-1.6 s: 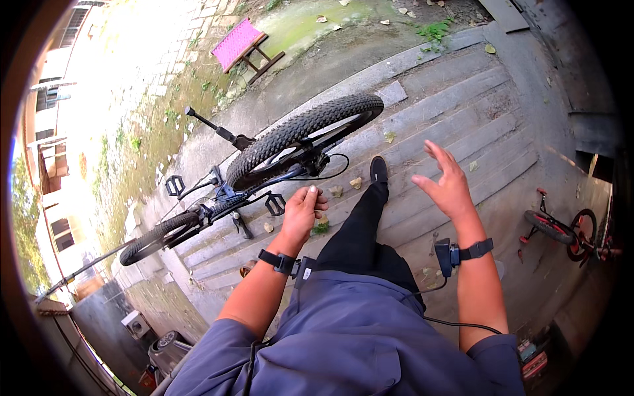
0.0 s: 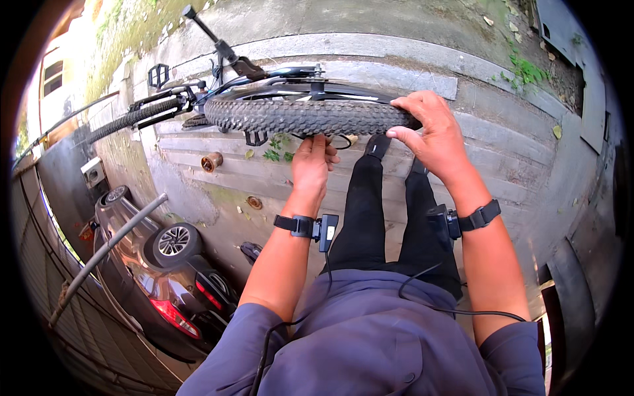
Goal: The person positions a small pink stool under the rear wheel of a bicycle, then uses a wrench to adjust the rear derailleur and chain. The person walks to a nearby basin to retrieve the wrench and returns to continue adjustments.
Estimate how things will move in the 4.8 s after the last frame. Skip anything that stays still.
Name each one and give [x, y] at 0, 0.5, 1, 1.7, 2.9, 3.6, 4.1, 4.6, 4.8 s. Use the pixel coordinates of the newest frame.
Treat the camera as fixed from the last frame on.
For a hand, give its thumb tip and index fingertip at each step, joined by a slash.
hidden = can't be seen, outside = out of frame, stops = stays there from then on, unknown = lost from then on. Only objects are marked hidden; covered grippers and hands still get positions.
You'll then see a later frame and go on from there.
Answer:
left hand: [320, 135]/[328, 142] [331, 208]/[337, 214] [356, 205]/[364, 210] [461, 184]/[469, 186] [464, 195]/[472, 195] [459, 201]/[467, 198] [459, 204]/[466, 201] stops
right hand: [394, 133]/[399, 105] [398, 128]/[400, 101] [408, 129]/[398, 98] [390, 119]/[377, 95] [390, 96]/[383, 77] [396, 95]/[395, 83] [395, 94]/[395, 82] [394, 95]/[391, 80] [391, 96]/[385, 75]

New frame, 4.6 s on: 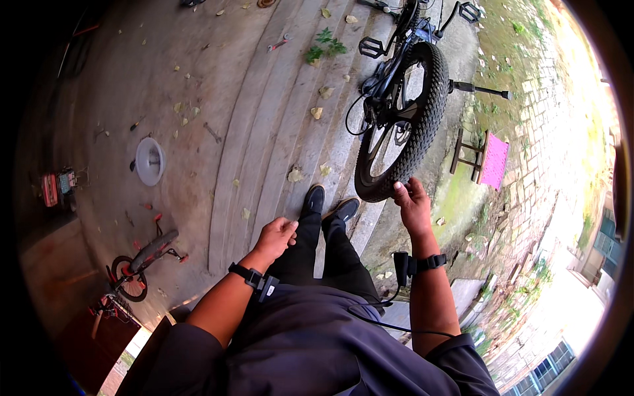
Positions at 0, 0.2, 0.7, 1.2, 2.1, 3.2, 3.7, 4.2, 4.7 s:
small pink woven folding stool: [488, 159] [488, 159] [488, 159] [488, 159] [488, 159] [488, 159] [493, 155] [471, 176] [409, 217]
left hand: [296, 223]/[296, 229] [296, 222]/[296, 228] [294, 219]/[293, 225] [293, 217]/[293, 224] [299, 213]/[297, 219] [380, 242]/[377, 247] [382, 240]/[376, 246] [357, 230]/[353, 236] [307, 235]/[302, 239]
right hand: [397, 186]/[402, 184] [398, 184]/[405, 180] [397, 184]/[406, 180] [396, 185]/[407, 179] [427, 205]/[434, 200] [477, 182]/[473, 184] [487, 174]/[484, 176] [485, 206]/[482, 207] [426, 250]/[427, 248]

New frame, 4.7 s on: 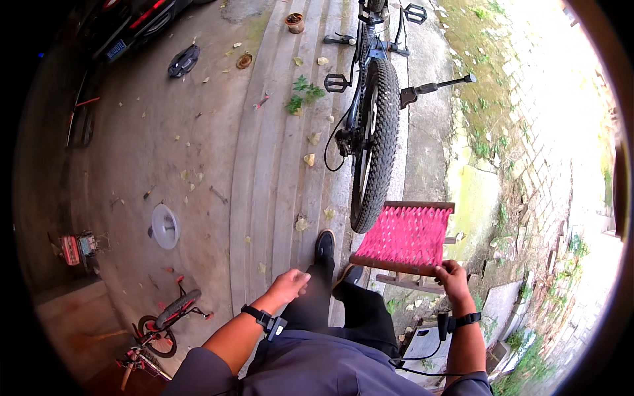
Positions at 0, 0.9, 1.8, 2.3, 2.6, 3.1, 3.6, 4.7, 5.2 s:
small pink woven folding stool: [406, 239] [329, 255] [337, 279] [328, 281] stops
left hand: [308, 277]/[305, 281] [247, 265]/[246, 270] [241, 286]/[240, 289] [229, 297]/[230, 300] [205, 291]/[208, 295] [173, 265]/[176, 269] [188, 251]/[191, 257] [209, 237]/[210, 244] [210, 235]/[211, 242]
right hand: [437, 268]/[438, 266] [358, 294]/[362, 291] [353, 308]/[364, 302] [341, 303]/[352, 293] [319, 296]/[330, 287] [274, 238]/[287, 230] [349, 176]/[358, 176] [352, 171]/[346, 171] [354, 169]/[352, 168]

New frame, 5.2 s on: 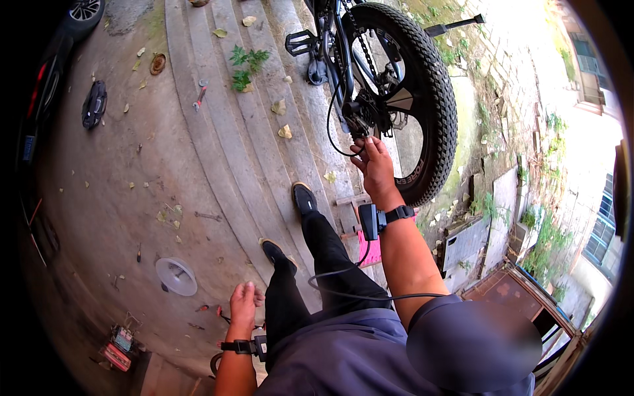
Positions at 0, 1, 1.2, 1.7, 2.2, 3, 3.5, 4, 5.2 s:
left hand: [250, 283]/[255, 288] [273, 224]/[276, 228] [310, 155]/[308, 163] [344, 107]/[343, 117] [346, 113]/[348, 121] [358, 127]/[362, 124] [356, 127]/[355, 121] [352, 127]/[348, 120] [255, 278]/[249, 274]
right hand: [369, 139]/[364, 137] [368, 130]/[359, 129] [365, 128]/[360, 130] [363, 127]/[352, 128] [363, 128]/[353, 130] [362, 133]/[356, 133] [366, 136]/[357, 131] [365, 141]/[357, 138] [370, 137]/[360, 137]

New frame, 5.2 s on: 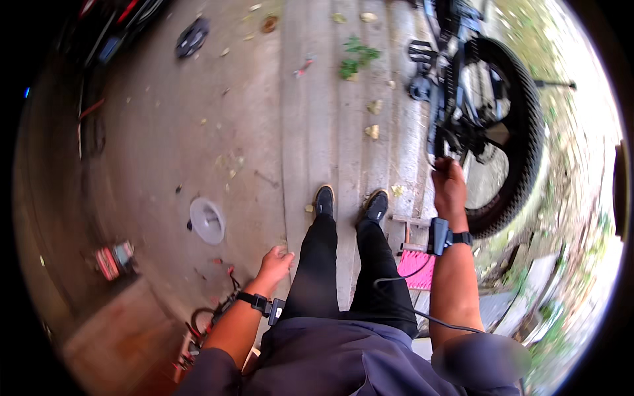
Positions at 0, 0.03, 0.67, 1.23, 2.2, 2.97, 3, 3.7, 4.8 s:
left hand: [290, 252]/[284, 247] [289, 257]/[283, 252] [248, 282]/[250, 278] [231, 292]/[238, 290] [218, 249]/[217, 241] [303, 264]/[306, 256] [305, 264]/[308, 257] [310, 255]/[314, 247] [295, 255]/[298, 246]
right hand: [451, 161]/[441, 158] [454, 161]/[444, 157] [335, 194]/[343, 194] [234, 183]/[245, 183] [123, 282]/[122, 280] [175, 283]/[172, 272] [177, 283]/[174, 272] [195, 272]/[191, 257] [430, 159]/[442, 145]

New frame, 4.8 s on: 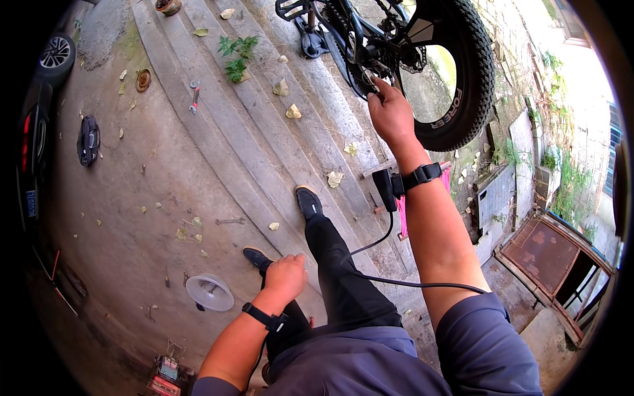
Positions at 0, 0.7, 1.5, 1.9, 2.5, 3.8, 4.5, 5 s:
left hand: [304, 272]/[299, 261] [306, 271]/[302, 265] [238, 319]/[239, 315] [240, 337]/[243, 333] [241, 336]/[245, 333] [228, 310]/[231, 310] [230, 304]/[232, 305] [233, 308]/[234, 308]
right hand: [371, 96]/[374, 76] [376, 89]/[386, 64] [223, 247]/[221, 230] [195, 284]/[195, 275] [191, 279]/[193, 270] [214, 276]/[215, 271] [207, 269]/[209, 265] [189, 272]/[190, 269]

